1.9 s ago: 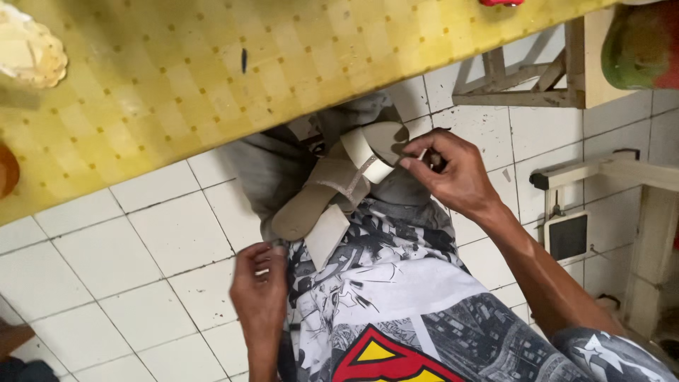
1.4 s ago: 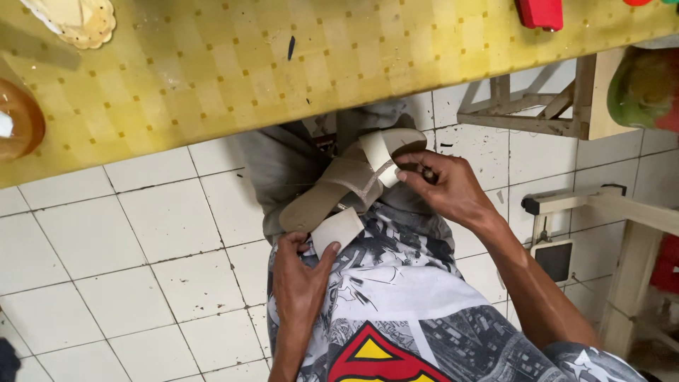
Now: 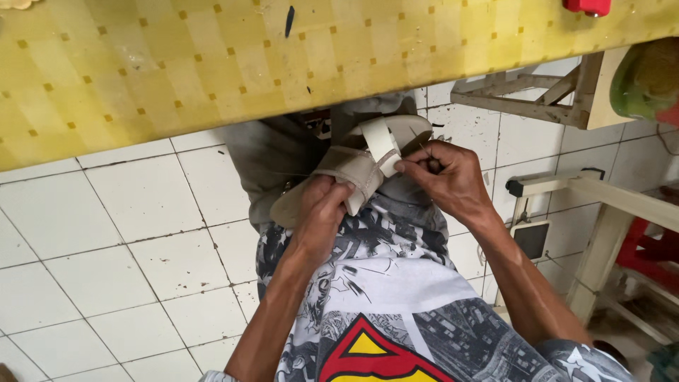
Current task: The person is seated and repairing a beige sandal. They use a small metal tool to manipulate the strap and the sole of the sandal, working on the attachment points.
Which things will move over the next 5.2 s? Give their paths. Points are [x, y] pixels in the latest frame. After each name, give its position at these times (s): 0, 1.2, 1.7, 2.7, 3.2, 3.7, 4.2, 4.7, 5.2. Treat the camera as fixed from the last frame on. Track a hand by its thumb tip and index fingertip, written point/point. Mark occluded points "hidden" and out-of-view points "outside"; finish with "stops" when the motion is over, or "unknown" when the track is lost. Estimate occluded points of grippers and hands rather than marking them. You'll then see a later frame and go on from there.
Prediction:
small metal stitching awl: [428, 162] [415, 177] [414, 176] [418, 178] [418, 179] [412, 177] [405, 176] [401, 174] [402, 166]
left hand: [357, 180]/[361, 179] [376, 166]/[374, 176] [376, 170]/[375, 172] [377, 169]/[377, 177] [377, 171]/[375, 176] [376, 178]/[376, 171] [375, 183]/[375, 167] [371, 181]/[373, 163] [352, 206]/[353, 166]
right hand: [399, 167]/[406, 166] [401, 186]/[394, 167] [401, 175]/[392, 157] [396, 177]/[390, 159] [397, 177]/[389, 159] [406, 180]/[392, 171] [405, 184]/[402, 181] [398, 176]/[394, 177] [397, 178]/[394, 173]

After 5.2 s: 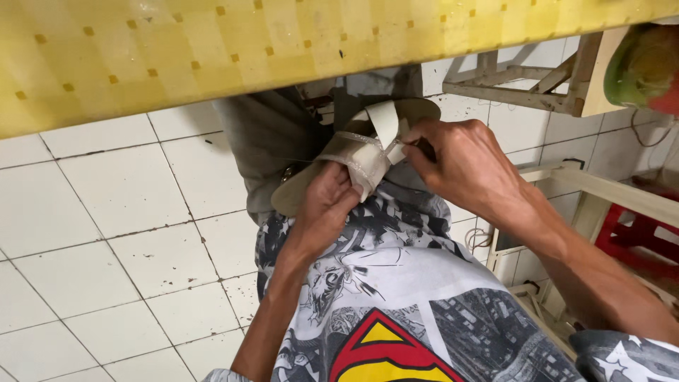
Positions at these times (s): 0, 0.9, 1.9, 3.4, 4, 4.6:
white rectangular block: [364, 158] [323, 220] [330, 214] stops
small metal stitching awl: [419, 146] [422, 147] [426, 148] [441, 154] [442, 157] [437, 151]
left hand: [364, 190]/[364, 148] [318, 235]/[292, 216] [318, 172]/[309, 147] [283, 207]/[287, 205] [353, 186]/[353, 173] [369, 168]/[377, 186]
right hand: [414, 159]/[410, 154] [414, 153]/[408, 144] [413, 159]/[408, 146] [430, 170]/[429, 156] [428, 164]/[427, 157] [421, 164]/[417, 148]

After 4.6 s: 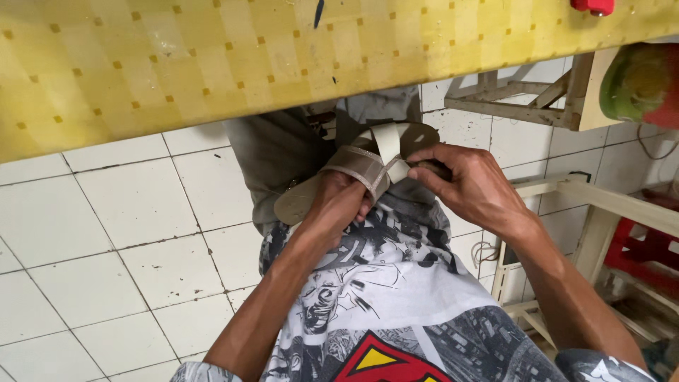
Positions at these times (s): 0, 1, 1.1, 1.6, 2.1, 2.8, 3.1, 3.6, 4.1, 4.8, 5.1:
small metal stitching awl: [430, 167] hidden hidden hidden hidden [421, 159] [432, 172] [429, 167] [427, 164] [443, 162] [459, 164]
left hand: [367, 182]/[375, 199] [371, 186]/[373, 203] [368, 187]/[371, 203] [369, 186]/[372, 201] [370, 188]/[373, 204] [359, 195]/[363, 183] [345, 195]/[348, 189] [342, 193]/[345, 183] [335, 189]/[338, 180] [302, 197]/[313, 190] [304, 199]/[314, 192]
right hand: [415, 178]/[412, 164] [411, 182]/[418, 179] [399, 170]/[409, 174] [403, 167]/[411, 176] [404, 169]/[412, 180] [423, 166]/[419, 169] [430, 177]/[426, 173] [428, 173]/[424, 171] [414, 162]/[411, 164] [433, 156]/[430, 163] [450, 164]/[452, 161]

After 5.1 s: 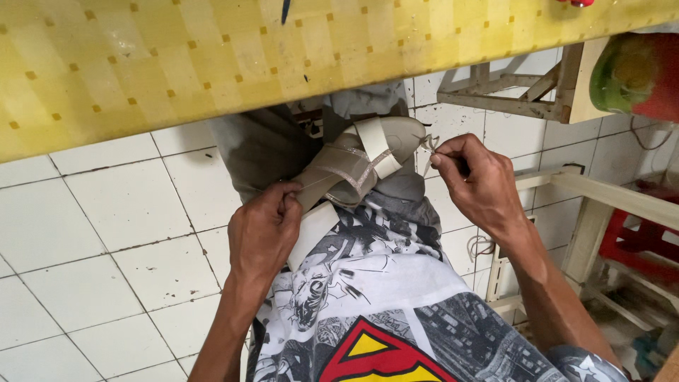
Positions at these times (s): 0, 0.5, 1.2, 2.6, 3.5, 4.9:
small metal stitching awl: [447, 157] [422, 166] [425, 166] [428, 141] [426, 148] [422, 162]
left hand: [289, 198]/[299, 190] [289, 197]/[299, 190] [281, 202]/[292, 193] [311, 185]/[307, 173] [294, 182]/[286, 181] [352, 181]/[343, 174]
right hand: [437, 158]/[439, 155] [407, 167]/[411, 161] [412, 166]/[412, 163] [400, 150]/[403, 149] [396, 151]/[399, 150] [396, 166]/[398, 161]

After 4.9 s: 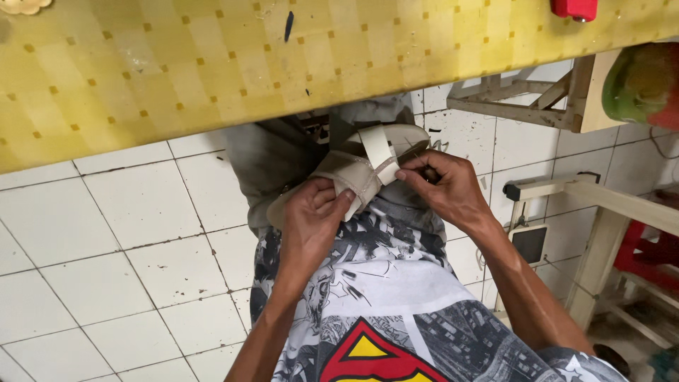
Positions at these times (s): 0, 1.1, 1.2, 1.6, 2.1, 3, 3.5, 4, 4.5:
beige sandal with white strap: [350, 175] [346, 176] [345, 174] [331, 175] [327, 177] [341, 173] stops
small metal stitching awl: [425, 172] [421, 167] [423, 170] [385, 178] [357, 168] [419, 162] [420, 175] stops
left hand: [355, 190]/[347, 183] [367, 191]/[363, 183] [370, 187]/[365, 179] [367, 175]/[365, 176] [355, 180]/[362, 189] [372, 182]/[370, 176] stops
right hand: [400, 176]/[402, 171] [402, 166]/[403, 161] [401, 171]/[401, 164] [357, 184]/[362, 174] [332, 182]/[343, 172] [399, 182]/[400, 161] [405, 180]/[399, 163] [407, 179]/[394, 161] [403, 179]/[391, 160]

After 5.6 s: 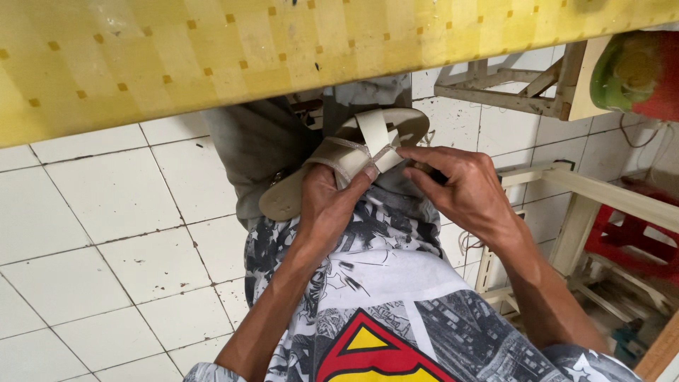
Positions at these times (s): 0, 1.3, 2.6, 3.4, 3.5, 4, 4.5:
small metal stitching awl: [423, 167] [409, 164] [412, 166] [415, 159] [412, 159] [416, 166] [415, 159]
left hand: [374, 168]/[372, 159] [374, 176]/[375, 166] [352, 191]/[351, 181] [304, 257]/[294, 239] [320, 254]/[299, 234] [314, 181]/[302, 141] [277, 180]/[278, 170]
right hand: [409, 175]/[398, 158] [402, 165]/[392, 160] [398, 167]/[390, 159] [399, 165]/[399, 157] [397, 164]/[395, 155] [401, 174]/[399, 163] [399, 170]/[400, 161]

